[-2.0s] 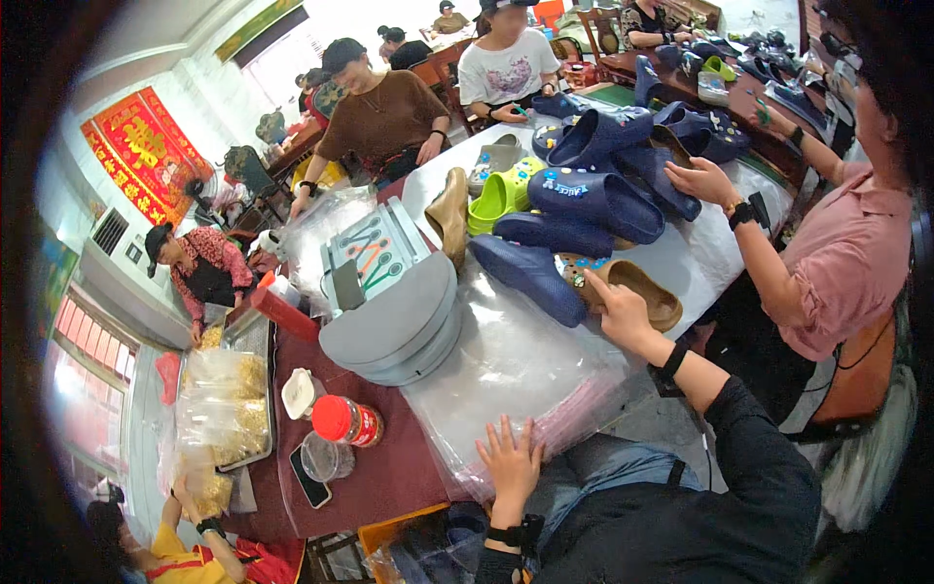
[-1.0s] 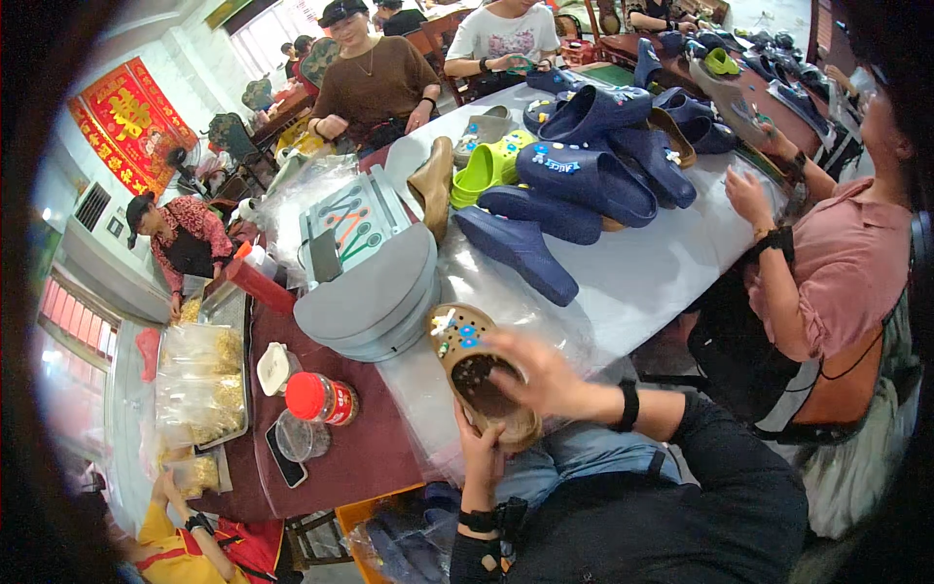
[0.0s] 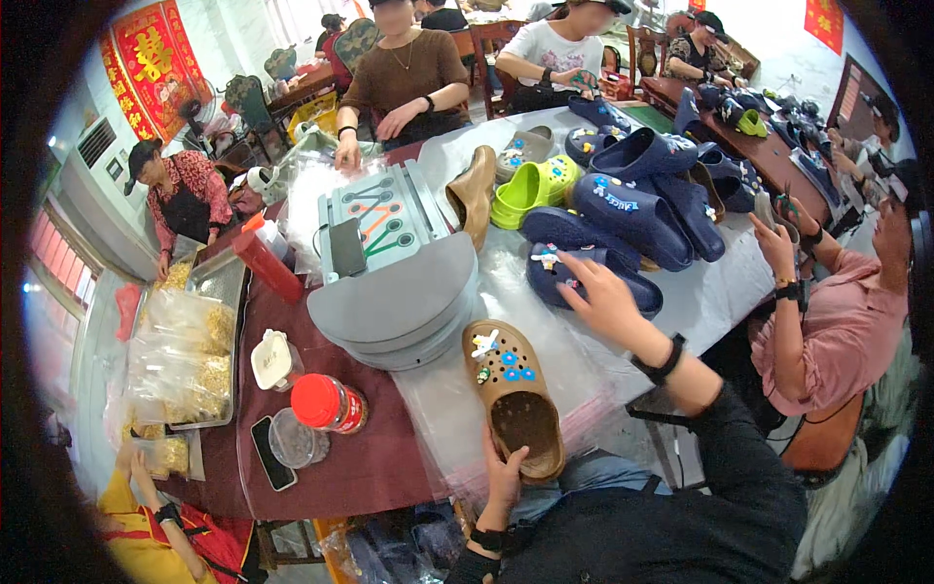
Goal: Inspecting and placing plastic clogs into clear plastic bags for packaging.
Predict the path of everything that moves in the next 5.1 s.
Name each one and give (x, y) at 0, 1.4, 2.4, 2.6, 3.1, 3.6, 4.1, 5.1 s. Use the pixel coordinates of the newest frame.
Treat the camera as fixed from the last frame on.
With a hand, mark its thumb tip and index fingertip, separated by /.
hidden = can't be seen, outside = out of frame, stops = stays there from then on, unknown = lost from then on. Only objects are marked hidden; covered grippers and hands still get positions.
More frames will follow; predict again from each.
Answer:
brown clog with blue flower charms: (512, 397) (524, 394) (554, 354) (554, 354) (554, 354) (554, 354) (545, 310) (584, 223)
brown clog with lettering and green charms: (473, 194) (492, 204) (476, 410) (448, 389) (491, 306) (500, 347) (484, 400) (490, 392)
left hand: (524, 449)/(491, 421) (531, 448)/(497, 417) (489, 474)/(477, 448) (489, 468)/(482, 447) unknown
right hand: (565, 295)/(561, 265) (508, 231)/(531, 223) (545, 445)/(527, 425) (518, 419)/(504, 404) (544, 357)/(539, 355) (562, 375)/(552, 364) (603, 355)/(596, 336) (600, 292)/(617, 264)

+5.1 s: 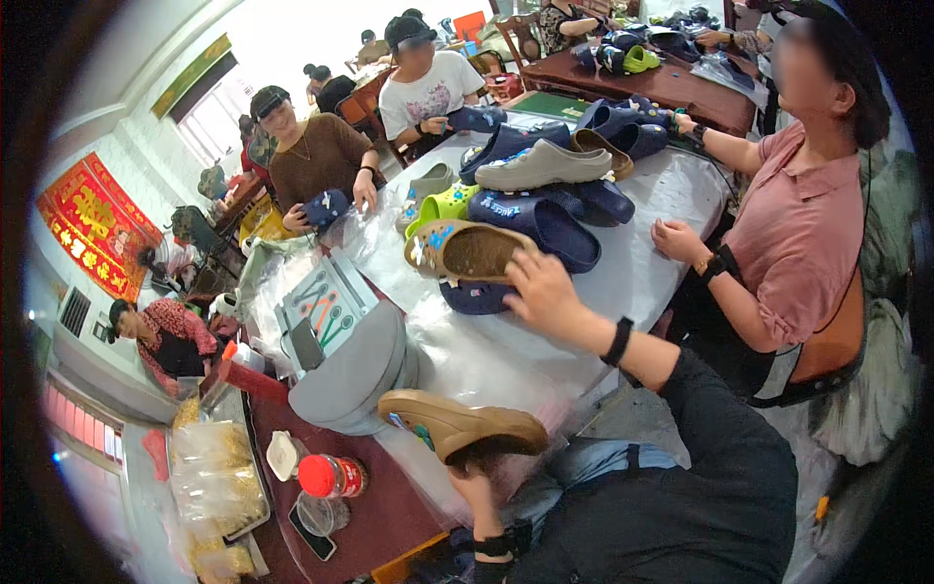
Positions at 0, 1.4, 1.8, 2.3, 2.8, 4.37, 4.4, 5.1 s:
brown clog with blue flower charms: (470, 253) (534, 378) (538, 393) (530, 413) (489, 463) (492, 456) (492, 456) (506, 444)
brown clog with lettering and green charms: (461, 425) (486, 432) (486, 430) (475, 428) (469, 406) stops
left hand: (472, 452)/(457, 444) (488, 461)/(464, 440) (538, 449)/(508, 440) (516, 438)/(501, 447) (462, 439)/(459, 412) (424, 478)/(421, 486) (424, 478)/(421, 486) (455, 458)/(425, 433)
right hand: (509, 306)/(514, 276) (595, 404)/(583, 394) (582, 411)/(590, 379) (563, 451)/(562, 397) (559, 446)/(545, 433) (564, 401)/(557, 393) (563, 402)/(556, 392) (553, 419)/(554, 386)

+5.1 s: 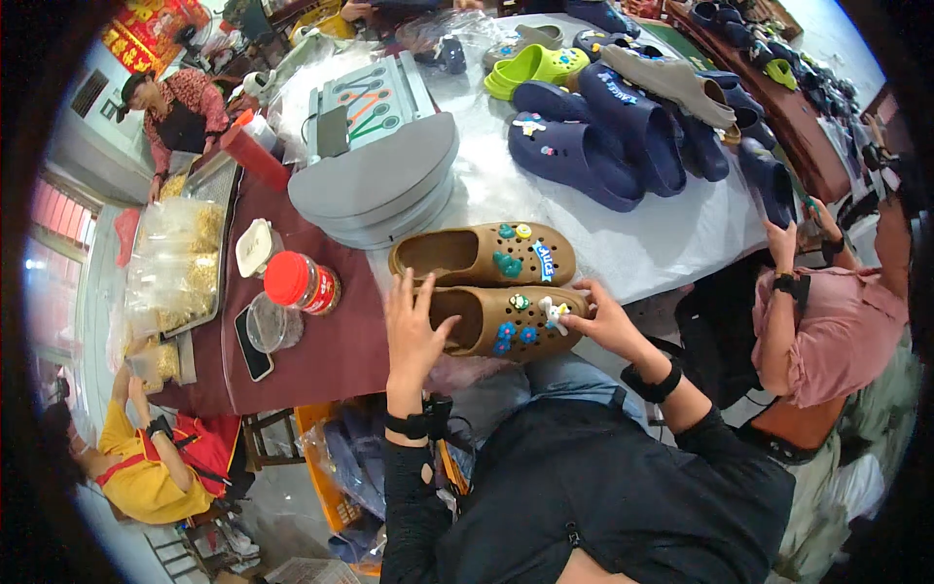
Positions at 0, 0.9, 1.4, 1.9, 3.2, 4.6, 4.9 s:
brown clog with blue flower charms: (504, 323) (549, 191) (598, 176) (558, 242) (510, 293) (518, 340) (517, 333)
brown clog with lettering and green charms: (483, 255) (571, 224) (552, 219) (563, 220) stops
left hand: (443, 315)/(425, 275) (544, 226)/(527, 210) (587, 276)/(579, 257) (490, 337)/(485, 312) (434, 329)/(436, 310) (429, 304)/(421, 292) (444, 298)/(427, 275)
right hand: (561, 320)/(573, 288) (566, 301)/(597, 250) (642, 231)/(648, 222) (661, 274)/(641, 257) (550, 313)/(541, 295) (572, 367)/(557, 324) (574, 364)/(563, 314)

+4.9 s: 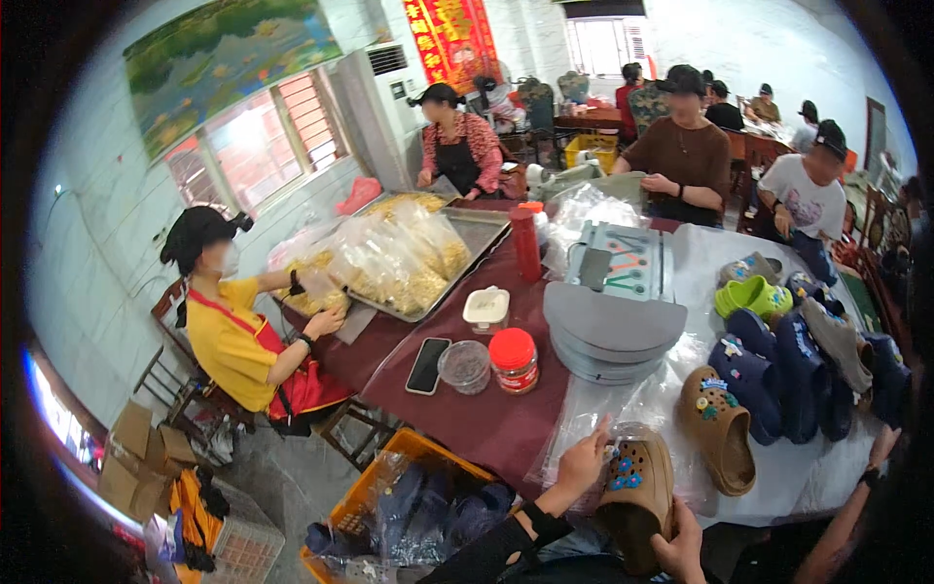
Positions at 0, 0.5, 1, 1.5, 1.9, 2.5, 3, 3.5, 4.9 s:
brown clog with blue flower charms: (636, 493) (644, 480) (647, 481) (647, 499) (655, 486) (663, 459) (659, 456) (657, 432) (665, 437)
brown clog with lettering and green charms: (717, 428) (717, 428) (717, 428) (717, 428) (717, 428) (717, 428) (717, 428) (717, 428) (736, 545)
clear plastic bag: (613, 438) (621, 438) (632, 448) (629, 448) (640, 448) (641, 407) (640, 416) (628, 428) (632, 432)
left hand: (606, 438)/(606, 414) (613, 453)/(615, 423) (611, 470)/(616, 443) (602, 481)/(607, 454) (623, 523)/(637, 494) (607, 495)/(634, 473) (594, 492)/(618, 465) (602, 517)/(628, 491) (635, 502)/(647, 476)
right hand: (658, 538)/(676, 498) (653, 527)/(682, 483) (647, 534)/(680, 491) (664, 537)/(663, 512) (643, 538)/(634, 522) (654, 512)/(639, 503) (645, 493)/(639, 482) (650, 466)/(637, 461) (789, 537)/(790, 514)

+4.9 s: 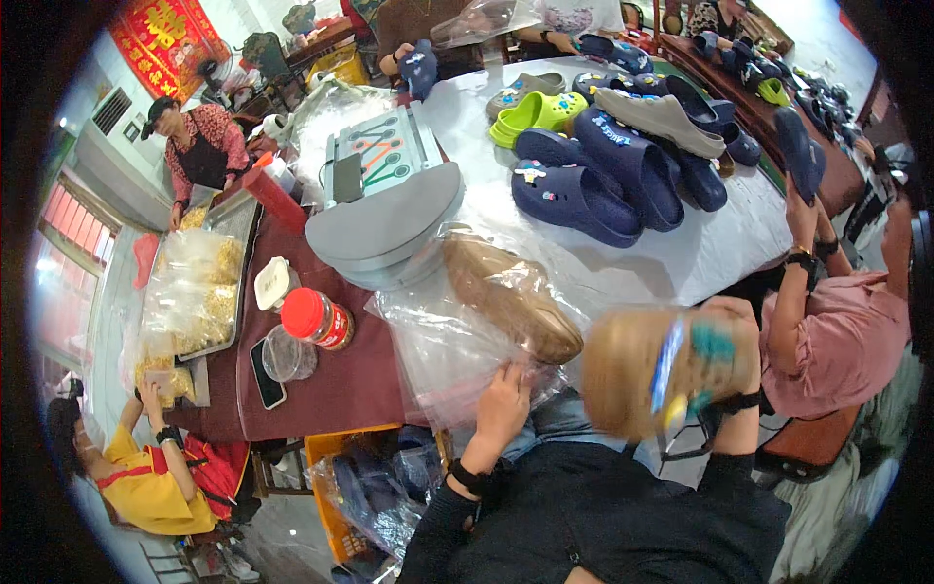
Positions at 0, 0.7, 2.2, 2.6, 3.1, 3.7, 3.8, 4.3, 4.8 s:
brown clog with blue flower charms: (511, 299) (505, 285) (457, 456) (282, 518) hidden hidden hidden hidden hidden
brown clog with lettering and green charms: (664, 368) (613, 375) (393, 446) (291, 547) hidden hidden hidden hidden hidden
navy clog with lettering charm: (629, 166) (629, 166) (629, 166) (629, 166) (629, 166) (629, 166) (624, 164) (589, 241) (557, 416)
clear plastic bag: (474, 314) (470, 309) (400, 464) (290, 541) hidden hidden hidden hidden hidden
left hand: (527, 377)/(519, 345) (517, 379)/(499, 346) (335, 430)/(348, 403) (309, 582)/(305, 566) (371, 515)/(367, 522) (499, 375)/(500, 349) (503, 373)/(503, 343) (504, 365)/(477, 321) (460, 361)/(464, 335)
right hand: (723, 329)/(705, 307) (689, 377)/(676, 349) (627, 353)/(639, 307) (599, 335)/(601, 305) (572, 350)/(567, 323) (585, 243)/(608, 210) (630, 208)/(665, 179) (642, 314)/(622, 290) (651, 442)/(644, 435)

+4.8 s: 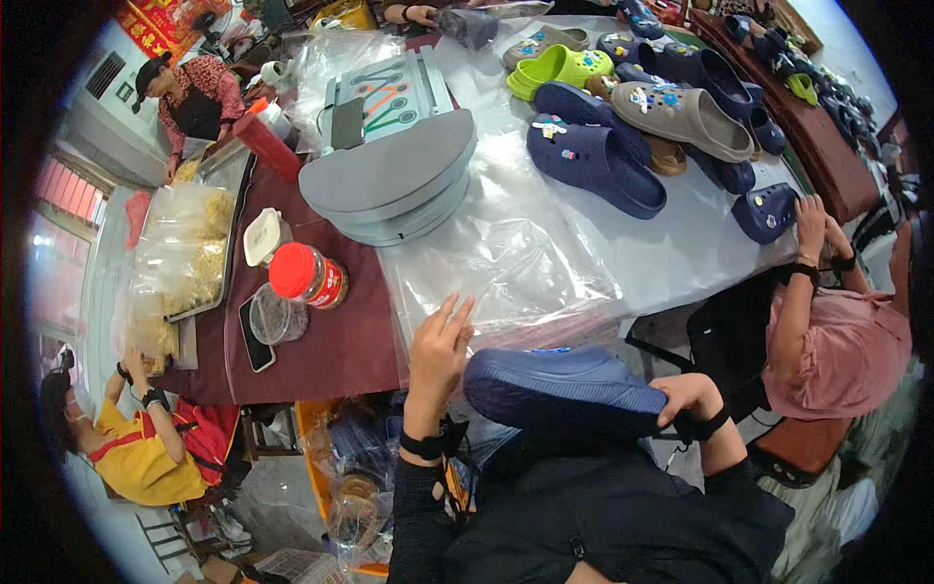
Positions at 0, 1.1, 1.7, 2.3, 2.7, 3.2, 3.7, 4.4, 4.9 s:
navy clog with lettering charm: (563, 391) (578, 356) (583, 287) (571, 283) (572, 247) (551, 255) (530, 278) (576, 253) (541, 221)
clear plastic bag: (504, 255) (529, 258) (562, 272) (560, 267) (546, 251) (521, 253) (497, 260) (520, 261) (508, 265)
left hand: (465, 326)/(472, 298) (546, 362)/(563, 332) (591, 417)/(613, 387) (578, 405)/(604, 378) (558, 387)/(576, 359) (494, 347)/(481, 333) (465, 354)/(438, 345) (493, 358)/(502, 333) (516, 351)/(511, 345)
right hand: (656, 428)/(649, 419) (641, 396)/(602, 401) (599, 391)/(591, 377) (583, 371)/(579, 363) (576, 326)/(574, 323) (547, 346)/(564, 329) (559, 366)/(557, 339) (581, 325)/(568, 318) (558, 273)/(580, 264)

